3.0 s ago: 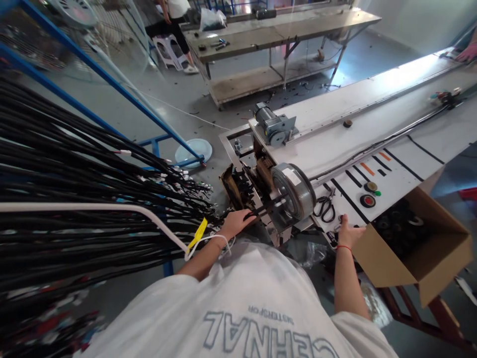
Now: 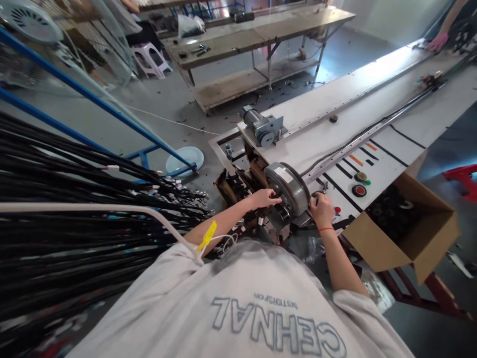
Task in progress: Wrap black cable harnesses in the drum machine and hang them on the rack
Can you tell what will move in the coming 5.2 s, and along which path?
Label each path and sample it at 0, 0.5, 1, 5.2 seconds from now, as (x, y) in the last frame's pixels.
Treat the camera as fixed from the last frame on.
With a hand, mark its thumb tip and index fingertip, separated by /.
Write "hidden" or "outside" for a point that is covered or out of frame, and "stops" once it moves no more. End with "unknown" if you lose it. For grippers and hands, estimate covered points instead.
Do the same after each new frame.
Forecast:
black scissors: (320, 196) (279, 229) (321, 214) hidden
left hand: (281, 202)/(274, 202) (266, 186)/(265, 181) (262, 186)/(263, 181) unknown
right hand: (311, 197)/(312, 198) (285, 216)/(266, 234) (317, 209)/(317, 222) unknown

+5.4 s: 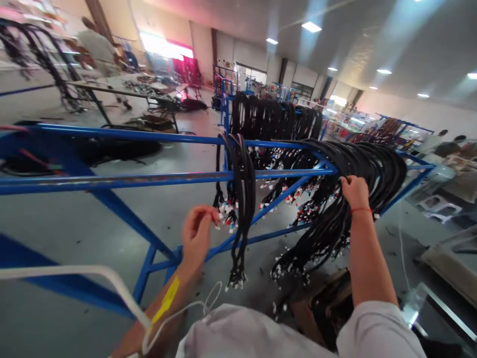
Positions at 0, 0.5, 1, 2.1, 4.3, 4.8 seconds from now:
black cable harness: (335, 171) (268, 174) (274, 150) (282, 176) (226, 180) (226, 180)
black cable harness: (248, 189) (249, 179) (233, 180) (239, 183) (292, 199) (390, 265)
black cable harness: (238, 189) (240, 179) (215, 180) (225, 178) (264, 185) (264, 185)
left hand: (215, 213)/(217, 214) (248, 211)/(248, 220) (234, 203)/(237, 206) (243, 204)/(246, 208) (298, 200)/(302, 203) (315, 222)/(312, 235)
right hand: (338, 173)/(340, 180) (280, 185)/(280, 197) (268, 148)/(271, 158) (283, 195)/(288, 190) unknown

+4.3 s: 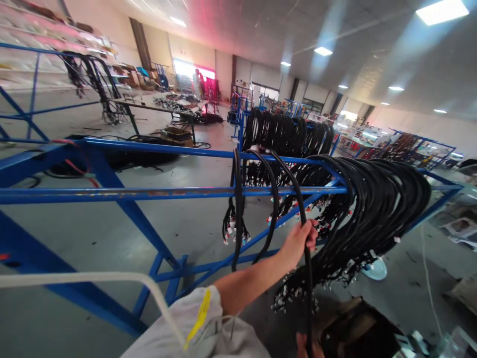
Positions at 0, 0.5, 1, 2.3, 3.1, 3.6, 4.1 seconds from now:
black cable harness: (303, 217) (416, 302) outside (429, 279) outside outside outside
left hand: (310, 219)/(313, 222) (328, 243)/(324, 258) (444, 315)/(471, 335) (438, 247)/(428, 265) (434, 280)/(450, 294) outside outside

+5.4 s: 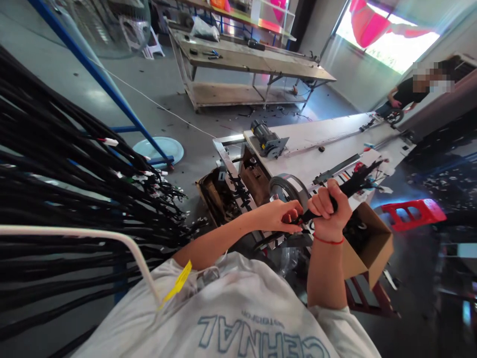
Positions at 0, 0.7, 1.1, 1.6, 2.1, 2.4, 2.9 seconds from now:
black cable harness: (313, 211) (316, 217) (299, 209) (251, 234) (270, 200) (273, 202) (272, 204)
left hand: (303, 233)/(300, 217) (301, 222)/(300, 238) (287, 219)/(285, 227) (236, 236)/(224, 243) (264, 199)/(264, 207) (271, 193)/(269, 201) (269, 200)/(266, 205)
right hand: (332, 185)/(333, 199) (335, 197)/(330, 211) (334, 189)/(326, 191) (269, 202)/(266, 210) (282, 200)/(280, 198) (274, 210)/(276, 212) (277, 208)/(278, 212)

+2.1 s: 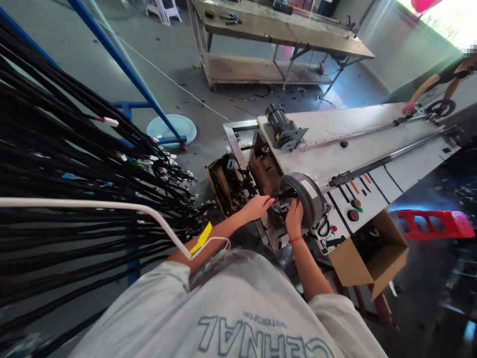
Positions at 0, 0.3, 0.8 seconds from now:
right hand: (293, 203)/(291, 200) (282, 212)/(284, 213) (286, 209)/(287, 213)

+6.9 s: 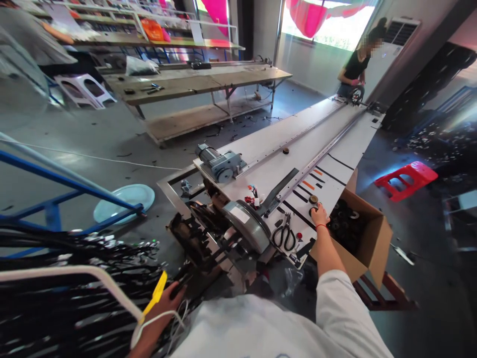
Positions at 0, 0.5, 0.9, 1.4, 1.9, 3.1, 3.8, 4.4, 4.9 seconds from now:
black cable harness: (212, 261) (214, 260) (225, 249) (213, 263) (204, 270) (228, 244) (217, 254) stops
left hand: (181, 287)/(181, 291) (209, 268)/(205, 269) (225, 249)/(222, 258) (203, 277)/(205, 279) (191, 289)/(182, 297) (222, 252)/(216, 262) (204, 269)/(204, 275) (204, 272)/(213, 271) (207, 281)/(203, 283)
right hand: (314, 209)/(316, 203) (274, 236)/(277, 226) (313, 212)/(317, 207) (313, 208)/(319, 205) (298, 231)/(320, 235) (302, 230)/(313, 240) stops

